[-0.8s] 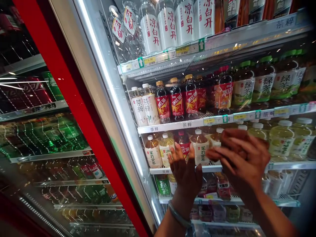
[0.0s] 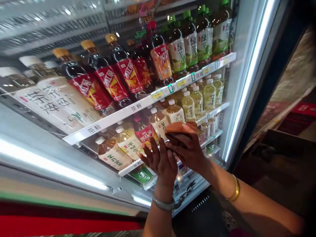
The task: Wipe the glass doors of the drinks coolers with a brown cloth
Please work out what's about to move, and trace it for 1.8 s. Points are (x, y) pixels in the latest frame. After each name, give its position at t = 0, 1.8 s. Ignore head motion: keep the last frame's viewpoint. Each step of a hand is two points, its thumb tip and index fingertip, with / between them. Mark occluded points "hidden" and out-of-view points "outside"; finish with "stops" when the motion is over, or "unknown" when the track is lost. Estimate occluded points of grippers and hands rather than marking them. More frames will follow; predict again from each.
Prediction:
brown cloth: (180, 130) (222, 101)
left hand: (167, 152)/(159, 139) (216, 127)/(217, 112)
right hand: (174, 143)/(168, 141) (217, 114)/(218, 110)

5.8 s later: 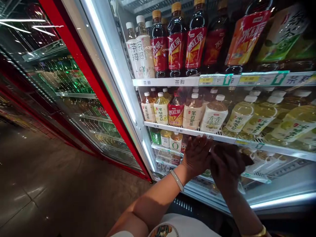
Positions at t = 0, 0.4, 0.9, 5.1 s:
brown cloth: (231, 157) (215, 147) (182, 141) (172, 151)
left hand: (210, 155)/(211, 140) (193, 152)/(193, 138) (169, 141)/(164, 129) (163, 152)/(158, 145)
right hand: (216, 161)/(216, 154) (200, 149)/(202, 142) (176, 146)/(171, 141) (164, 159)/(159, 156)

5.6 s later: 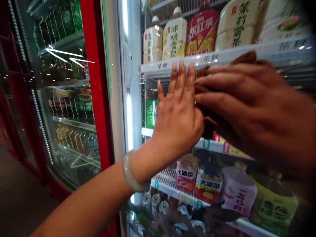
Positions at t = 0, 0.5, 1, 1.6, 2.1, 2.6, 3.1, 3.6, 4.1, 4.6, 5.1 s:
brown cloth: (230, 89) (220, 104) outside outside hidden hidden hidden hidden hidden hidden hidden
left hand: (196, 99)/(205, 55) (198, 104)/(199, 68) (235, 124)/(237, 88) outside outside outside unknown
right hand: (206, 123)/(184, 102) (220, 119)/(204, 114) (277, 143)/(251, 125) outside outside outside unknown

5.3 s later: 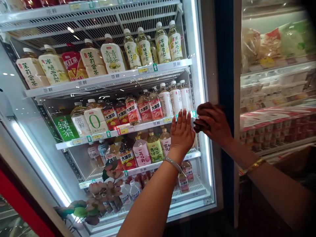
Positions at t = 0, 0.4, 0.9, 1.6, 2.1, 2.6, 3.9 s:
brown cloth: (204, 116) (207, 117) (209, 132) (196, 148) (195, 153) (195, 156) (166, 174)
left hand: (191, 129)/(190, 113) (191, 133)/(190, 117) (185, 147)/(185, 132) (182, 157)/(180, 144) (168, 162)/(166, 148) (172, 165)/(169, 151) (153, 188)/(151, 172)
right hand: (198, 128)/(197, 121) (201, 126)/(201, 119) (202, 137)/(203, 130) (191, 155)/(190, 148) (190, 155)/(193, 147) (191, 161)/(191, 152) (161, 185)/(156, 180)

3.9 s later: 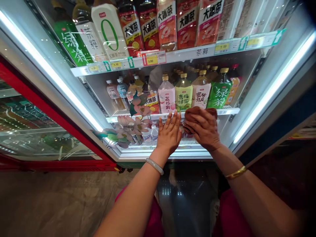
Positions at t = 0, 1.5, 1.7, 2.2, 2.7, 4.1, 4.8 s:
brown cloth: (198, 118) (181, 123) (184, 128) (189, 129) (200, 125) (240, 122) (227, 125)
left hand: (180, 129)/(180, 114) (169, 134)/(167, 120) (168, 135)/(167, 120) (171, 135)/(170, 121) (180, 137)/(179, 124) (214, 135)/(217, 119) (213, 135)/(216, 118)
right hand: (190, 128)/(184, 123) (174, 133)/(170, 129) (177, 136)/(174, 134) (183, 136)/(179, 133) (194, 134)/(190, 130) (233, 126)/(235, 122) (222, 130)/(221, 125)

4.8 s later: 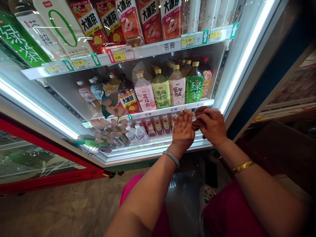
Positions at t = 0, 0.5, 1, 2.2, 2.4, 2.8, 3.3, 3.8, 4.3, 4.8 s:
brown cloth: (201, 117) (202, 110) (204, 114) (210, 99) (207, 113) (214, 102) (209, 109) (208, 112) (210, 100) (229, 75)
left hand: (191, 128)/(191, 112) (194, 131)/(198, 112) (200, 118)/(210, 109) (205, 106)/(219, 101) (205, 117)/(213, 116) (212, 112)/(226, 109) (209, 114)/(218, 108) (207, 112)/(216, 109) (205, 114)/(218, 105) (226, 86)/(232, 79)
right hand: (198, 122)/(197, 118) (196, 116)/(202, 101) (217, 105)/(217, 92) (217, 100)/(216, 87) (218, 100)/(217, 87) (218, 102)/(224, 86) (216, 102)/(224, 85) (220, 98)/(221, 81) (218, 97)/(221, 82) (244, 72)/(253, 48)

